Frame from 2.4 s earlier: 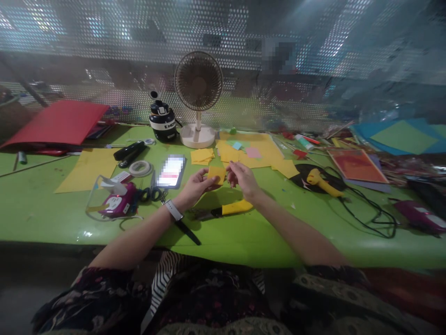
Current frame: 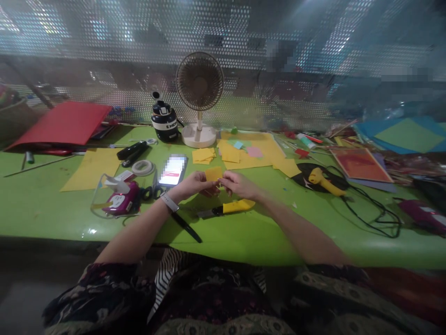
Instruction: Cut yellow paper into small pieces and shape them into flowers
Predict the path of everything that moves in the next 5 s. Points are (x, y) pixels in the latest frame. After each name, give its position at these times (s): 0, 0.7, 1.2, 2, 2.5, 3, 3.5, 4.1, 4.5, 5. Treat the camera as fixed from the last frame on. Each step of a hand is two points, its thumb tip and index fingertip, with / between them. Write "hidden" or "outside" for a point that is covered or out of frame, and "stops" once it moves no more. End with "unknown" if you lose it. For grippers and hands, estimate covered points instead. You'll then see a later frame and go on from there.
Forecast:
yellow and black utility knife: (226, 208) (226, 208) (225, 209) (250, 178) (246, 183) (241, 178) (240, 179) (241, 179) (244, 174) (247, 171)
small folded yellow paper: (214, 175) (217, 172) (207, 164) (202, 165) (205, 168) (208, 170) (211, 172) (209, 170) stops
left hand: (219, 184)/(217, 189) (217, 175)/(212, 181) (208, 168)/(202, 168) (204, 163)/(204, 164) (207, 167)/(207, 167) (212, 172)/(212, 170) (214, 173)/(215, 171) (211, 169)/(212, 166) stops
right hand: (217, 180)/(225, 185) (217, 183)/(226, 186) (229, 210)/(221, 203) (239, 176)/(234, 175) (233, 184)/(229, 182) (229, 181)/(231, 183) (227, 182)/(229, 185) (228, 183)/(231, 186) (233, 177)/(235, 181) (235, 174)/(234, 174)

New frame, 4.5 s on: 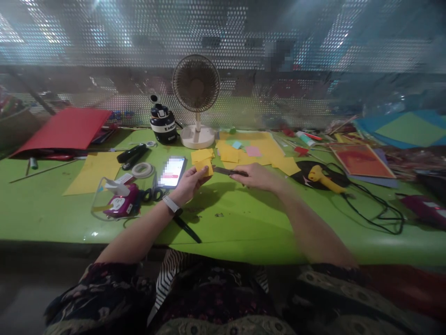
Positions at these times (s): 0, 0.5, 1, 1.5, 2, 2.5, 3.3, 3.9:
yellow and black utility knife: (242, 174) (244, 171) (243, 173) (242, 174) (232, 181) (234, 183) (226, 193) (225, 188)
small folded yellow paper: (205, 168) (205, 168) (206, 168) (206, 168) (208, 170) (209, 172) (214, 175) (233, 154)
left hand: (207, 168)/(207, 166) (207, 168)/(209, 166) (207, 169)/(209, 167) (209, 169)/(209, 167) (210, 171)/(211, 168) (213, 174)/(214, 172) (218, 179)/(216, 178) (219, 180)/(218, 182)
right hand: (231, 177)/(234, 181) (232, 174)/(232, 174) (231, 176)/(230, 175) (230, 177)/(231, 179) (222, 183)/(224, 187) (222, 187)/(224, 191) (216, 179)/(219, 180) (233, 150)/(232, 147)

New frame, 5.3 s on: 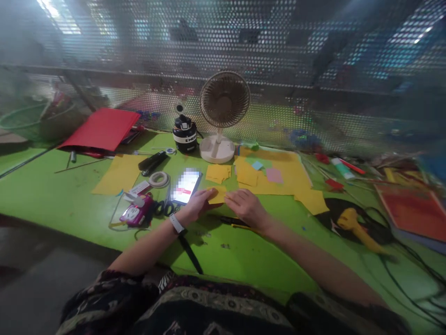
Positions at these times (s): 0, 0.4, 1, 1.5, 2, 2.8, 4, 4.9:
small folded yellow paper: (217, 195) (223, 197) (223, 203) (219, 207) (218, 206) (219, 208) (222, 208) (225, 206)
left hand: (215, 188)/(217, 191) (220, 191)/(228, 196) (229, 204)/(233, 209) (223, 213)/(225, 214) (223, 212)/(224, 212) (223, 212)/(223, 215) stops
right hand: (229, 201)/(223, 201) (228, 202)/(230, 204) (230, 206)/(232, 209) (224, 211)/(225, 210) (225, 209)/(227, 204) (228, 208)/(229, 213) (223, 216)/(224, 216) (226, 217)/(226, 212)

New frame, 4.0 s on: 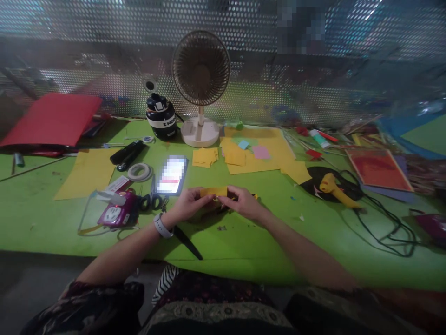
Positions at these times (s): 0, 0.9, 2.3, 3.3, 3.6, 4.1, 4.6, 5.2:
left hand: (214, 198)/(214, 200) (214, 197)/(214, 200) (211, 195)/(210, 197) (208, 189)/(205, 193) (211, 195)/(209, 197) (213, 199)/(210, 200) (213, 197)/(211, 198) (216, 201)/(220, 197)
right hand: (216, 199)/(216, 200) (219, 200)/(219, 195) (221, 194)/(227, 195) (222, 200)/(216, 193) (217, 205)/(208, 205) (214, 205)/(208, 205) (215, 202)/(212, 200) (216, 196)/(220, 196)

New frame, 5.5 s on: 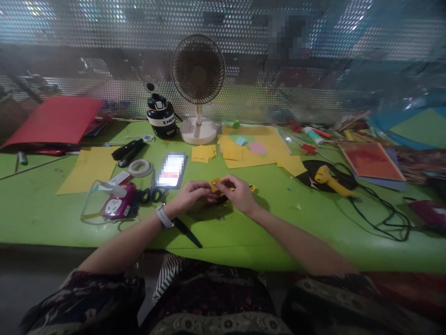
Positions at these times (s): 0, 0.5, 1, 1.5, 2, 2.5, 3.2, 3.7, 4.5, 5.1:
yellow and black utility knife: (228, 197) (228, 197) (228, 197) (228, 197) (228, 197) (228, 197) (228, 197) (228, 197) (228, 197) (247, 177)
small folded yellow paper: (215, 185) (214, 185) (214, 184) (215, 185) (214, 187) (213, 185) (215, 183) (214, 190) (199, 168) (210, 180)
left hand: (214, 190)/(219, 189) (215, 189)/(219, 188) (215, 189)/(219, 188) (214, 189)/(218, 190) (217, 193)/(218, 195) (216, 192)/(214, 197) (214, 190)/(212, 197) (216, 193)/(214, 197) (203, 171)/(199, 175) (211, 184)/(209, 187)
right hand: (214, 185)/(219, 187) (216, 183)/(219, 185) (216, 183)/(220, 186) (215, 183)/(221, 183) (215, 184)/(219, 190) (213, 188)/(219, 196) (213, 186)/(221, 194) (213, 186)/(220, 195) (233, 202)/(229, 193) (239, 179)/(240, 178)

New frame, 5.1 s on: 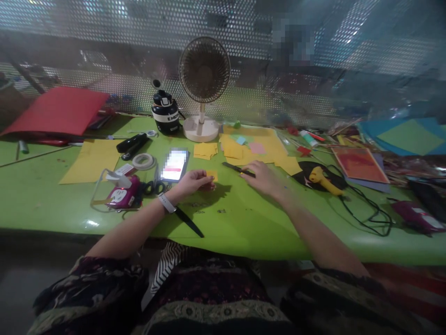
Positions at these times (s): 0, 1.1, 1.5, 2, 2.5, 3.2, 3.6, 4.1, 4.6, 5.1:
small folded yellow paper: (212, 175) (216, 176) (225, 209) (233, 218) (244, 235) (251, 246) (255, 256) (236, 199) (218, 169) (223, 174)
black-handled scissors: (155, 185) (155, 185) (155, 185) (155, 185) (155, 185) (155, 185) (157, 184) (192, 166) (211, 177) (221, 183)
small green and blue pen-like tool: hidden hidden hidden hidden hidden (217, 149) (221, 159) stops
left hand: (213, 178)/(211, 181) (214, 178)/(214, 181) (217, 209)/(222, 212) (225, 222)/(227, 221) (233, 239)/(236, 241) (242, 251)/(245, 251) (243, 260)/(247, 260) (230, 199)/(226, 201) (216, 172)/(214, 175) (220, 176)/(218, 178)
right hand: (239, 175)/(240, 175) (214, 162)/(219, 171) (166, 185)/(167, 184) (157, 191)/(153, 191) (136, 203)/(133, 204) (204, 168)/(200, 171) (157, 197)/(152, 191) (207, 175)/(202, 172) (223, 184)/(221, 183) (224, 185)/(227, 176)

